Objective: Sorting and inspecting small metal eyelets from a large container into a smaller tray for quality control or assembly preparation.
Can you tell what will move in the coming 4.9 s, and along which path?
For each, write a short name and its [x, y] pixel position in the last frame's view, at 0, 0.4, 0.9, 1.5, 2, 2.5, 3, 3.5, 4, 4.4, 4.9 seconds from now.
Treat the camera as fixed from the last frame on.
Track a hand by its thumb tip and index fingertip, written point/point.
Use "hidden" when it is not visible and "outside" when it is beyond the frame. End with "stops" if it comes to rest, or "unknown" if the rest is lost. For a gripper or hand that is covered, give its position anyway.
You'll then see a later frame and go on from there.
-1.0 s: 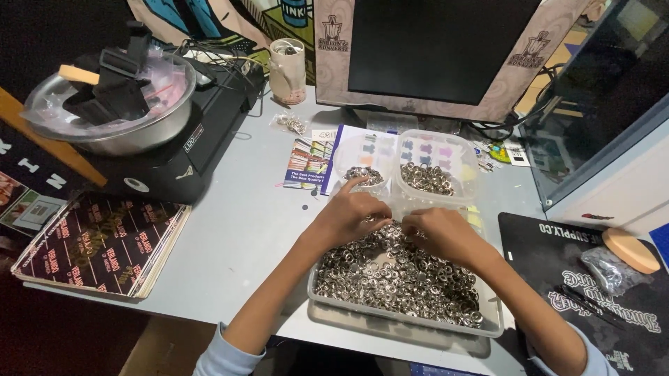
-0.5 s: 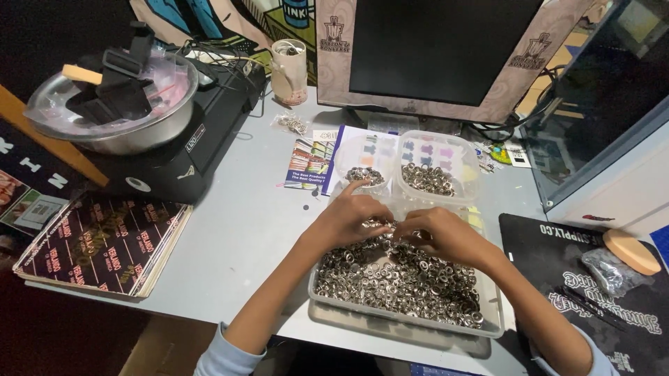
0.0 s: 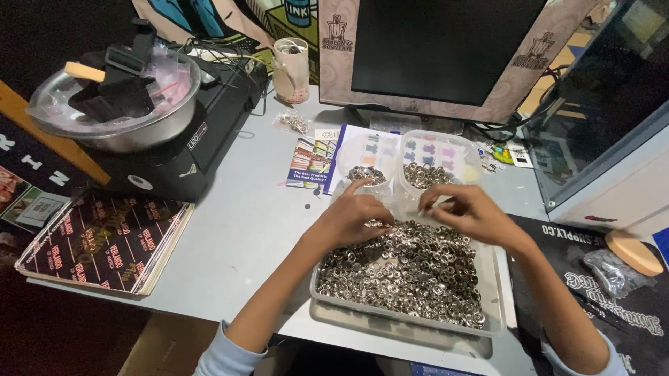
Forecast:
small silver metal eyelet: [425, 210] [447, 187] hidden hidden hidden hidden hidden hidden hidden hidden hidden
small silver metal eyelet: hidden hidden [403, 274] [390, 223] [394, 222] [396, 221] [399, 220] [398, 222] [399, 219] stops
left hand: [388, 232]/[393, 225] [388, 230]/[392, 223] [389, 228]/[393, 222] [387, 222]/[393, 216] [386, 214]/[395, 208] [383, 214]/[396, 207] [396, 213]/[400, 203] [392, 226]/[399, 219] [398, 224]/[402, 215] stops
right hand: [431, 214]/[416, 209] [451, 196]/[440, 182] [414, 286]/[412, 274] [397, 234]/[392, 220] [395, 228]/[398, 217] [398, 225]/[400, 215] [403, 220]/[399, 209] [399, 228]/[395, 207] [400, 228]/[399, 206] [401, 226]/[402, 205] [401, 224]/[407, 207]

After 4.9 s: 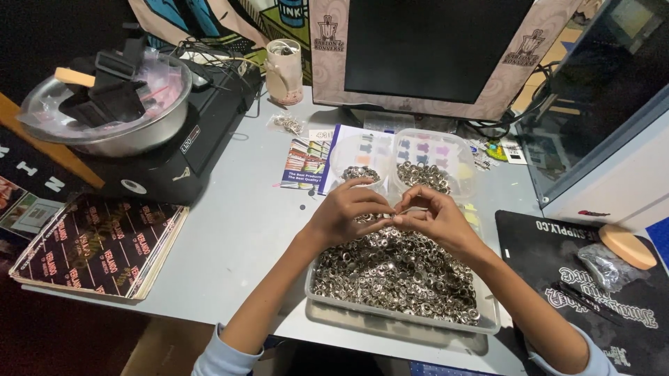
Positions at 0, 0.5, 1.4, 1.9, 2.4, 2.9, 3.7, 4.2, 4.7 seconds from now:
small silver metal eyelet: [393, 215] [407, 199] hidden hidden hidden hidden hidden hidden hidden
small silver metal eyelet: hidden hidden hidden [420, 241] [412, 249] [437, 187] hidden hidden hidden
small silver metal eyelet: hidden hidden hidden hidden hidden hidden [421, 248] [410, 244] [393, 245]
left hand: [390, 221]/[392, 215] [386, 213]/[378, 214] [355, 192]/[361, 172] [362, 202]/[368, 185] [362, 205]/[367, 191] [361, 204]/[366, 193] [363, 207]/[367, 191] [365, 206]/[369, 191] [388, 248]/[392, 237]
right hand: [395, 223]/[400, 206] [412, 204]/[413, 194] [504, 167]/[499, 162] [426, 248]/[414, 236] [410, 254]/[403, 242] [434, 190]/[437, 182] [423, 253]/[416, 244] [411, 246]/[404, 241] [399, 247]/[391, 241]

